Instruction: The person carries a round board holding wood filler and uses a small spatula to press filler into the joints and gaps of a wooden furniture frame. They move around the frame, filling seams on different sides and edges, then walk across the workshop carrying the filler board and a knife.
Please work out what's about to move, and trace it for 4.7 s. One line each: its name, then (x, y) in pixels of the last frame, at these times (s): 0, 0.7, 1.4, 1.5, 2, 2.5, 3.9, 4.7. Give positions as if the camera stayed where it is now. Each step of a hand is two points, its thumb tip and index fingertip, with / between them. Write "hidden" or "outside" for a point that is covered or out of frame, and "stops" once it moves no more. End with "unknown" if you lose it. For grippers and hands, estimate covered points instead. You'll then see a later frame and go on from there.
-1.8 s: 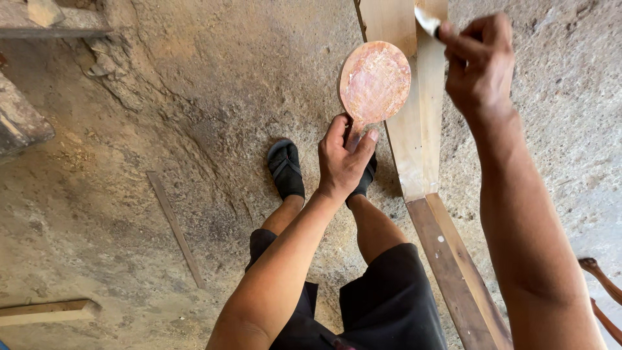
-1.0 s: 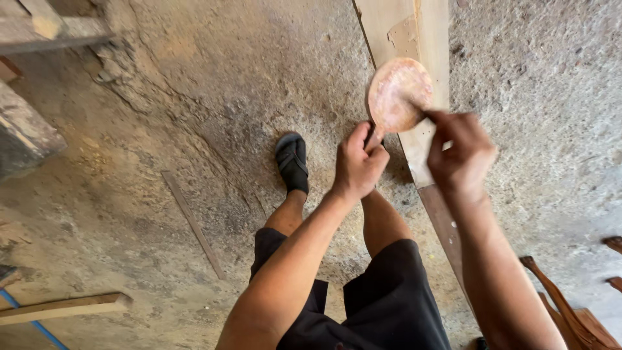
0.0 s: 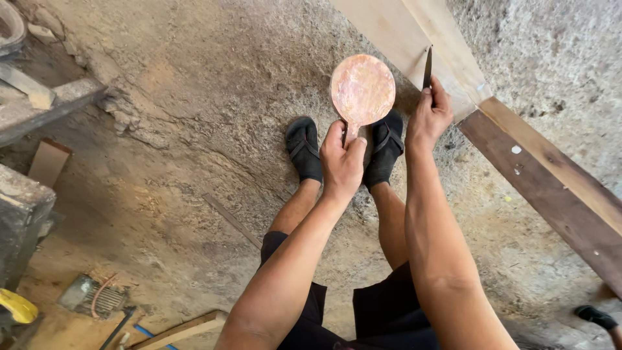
round wooden filler board with handle: (363, 90) (367, 92) (348, 89) (345, 88) (342, 84) (308, 106) outside outside
knife with dark handle: (428, 74) (425, 72) (397, 74) (395, 74) (398, 76) (329, 114) outside outside
left hand: (361, 131)/(358, 125) (360, 139)/(358, 131) (344, 139)/(342, 128) (342, 138)/(341, 129) (340, 133)/(338, 124) (321, 134)/(318, 134) outside outside
right hand: (438, 30)/(444, 3) (426, 21)/outside (401, 25)/outside (398, 23)/outside (391, 36)/(408, 4) (314, 99)/(300, 74) outside outside

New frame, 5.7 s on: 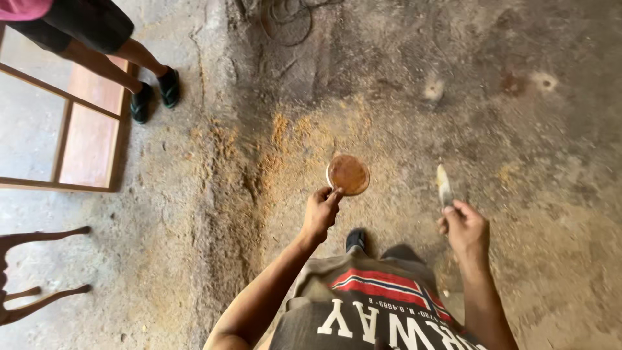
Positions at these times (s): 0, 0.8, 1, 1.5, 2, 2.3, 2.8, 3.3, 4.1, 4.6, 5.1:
round wooden filler board with handle: (348, 175) outside outside outside outside outside outside outside outside outside outside
knife with dark handle: (444, 190) outside outside outside outside outside outside outside outside outside outside
left hand: (341, 189)/(343, 195) outside/(291, 4) outside outside outside outside outside outside outside outside outside
right hand: (444, 212)/(442, 206) outside outside outside outside outside outside outside outside outside outside

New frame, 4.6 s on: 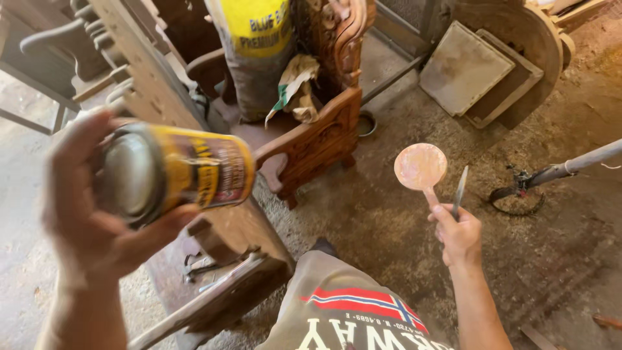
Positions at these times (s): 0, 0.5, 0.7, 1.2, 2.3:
round wooden filler board with handle: (420, 167) (420, 40) outside outside hidden
knife with dark handle: (460, 192) (451, 53) outside (493, 43) outside
yellow and brown tin can: (175, 173) (378, 86) (395, 50) (436, 73) outside
left hand: (200, 211)/(112, 123) (372, 116)/(398, 64) (394, 79)/(407, 34) (439, 86)/(438, 55) outside
right hand: (438, 209)/(436, 209) (428, 70)/(429, 82) outside/(393, 7) (499, 52)/(503, 51) outside

